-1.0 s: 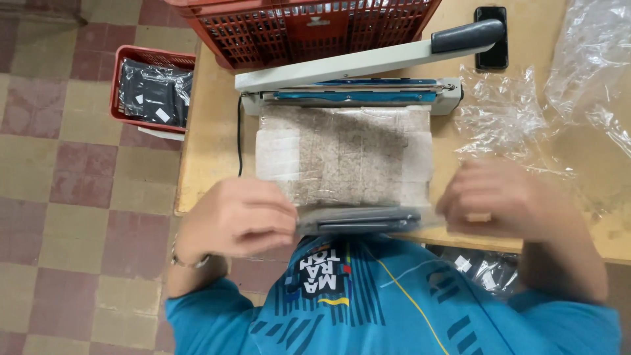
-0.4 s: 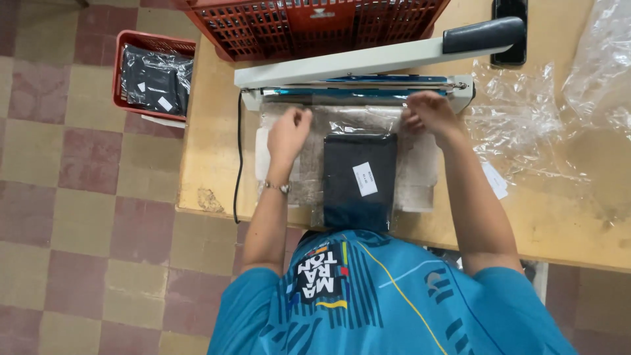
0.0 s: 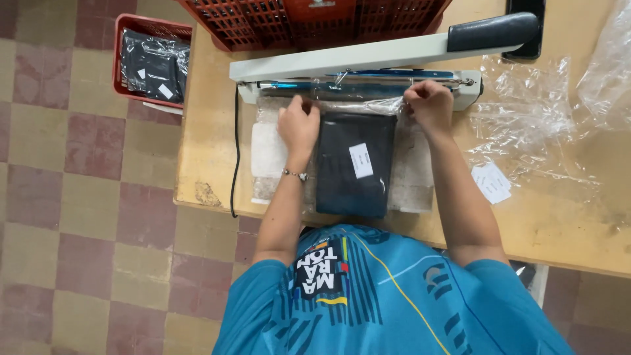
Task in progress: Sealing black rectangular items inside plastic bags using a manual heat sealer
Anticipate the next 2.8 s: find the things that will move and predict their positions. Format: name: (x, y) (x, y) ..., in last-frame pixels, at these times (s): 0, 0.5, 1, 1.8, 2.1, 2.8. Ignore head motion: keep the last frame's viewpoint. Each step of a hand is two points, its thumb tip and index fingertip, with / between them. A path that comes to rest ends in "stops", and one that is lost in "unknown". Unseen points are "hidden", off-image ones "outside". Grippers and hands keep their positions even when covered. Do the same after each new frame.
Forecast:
black rectangular item in clear plastic bag: (355, 163) (361, 149) (360, 143) (360, 142) (360, 143) (366, 140)
white heat sealer with black-handled lever: (373, 55) (373, 55) (373, 55) (359, 72) (355, 78) (352, 79)
left hand: (315, 106)/(309, 106) (315, 98)/(311, 97) (317, 95)/(311, 86) (400, 139)/(399, 104) (399, 139)/(397, 104) (352, 119)/(344, 105)
right hand: (404, 93)/(407, 91) (414, 72)/(416, 77) (408, 74)/(413, 78) (363, 59)/(393, 65) (364, 67)/(388, 65) (365, 66)/(390, 64)

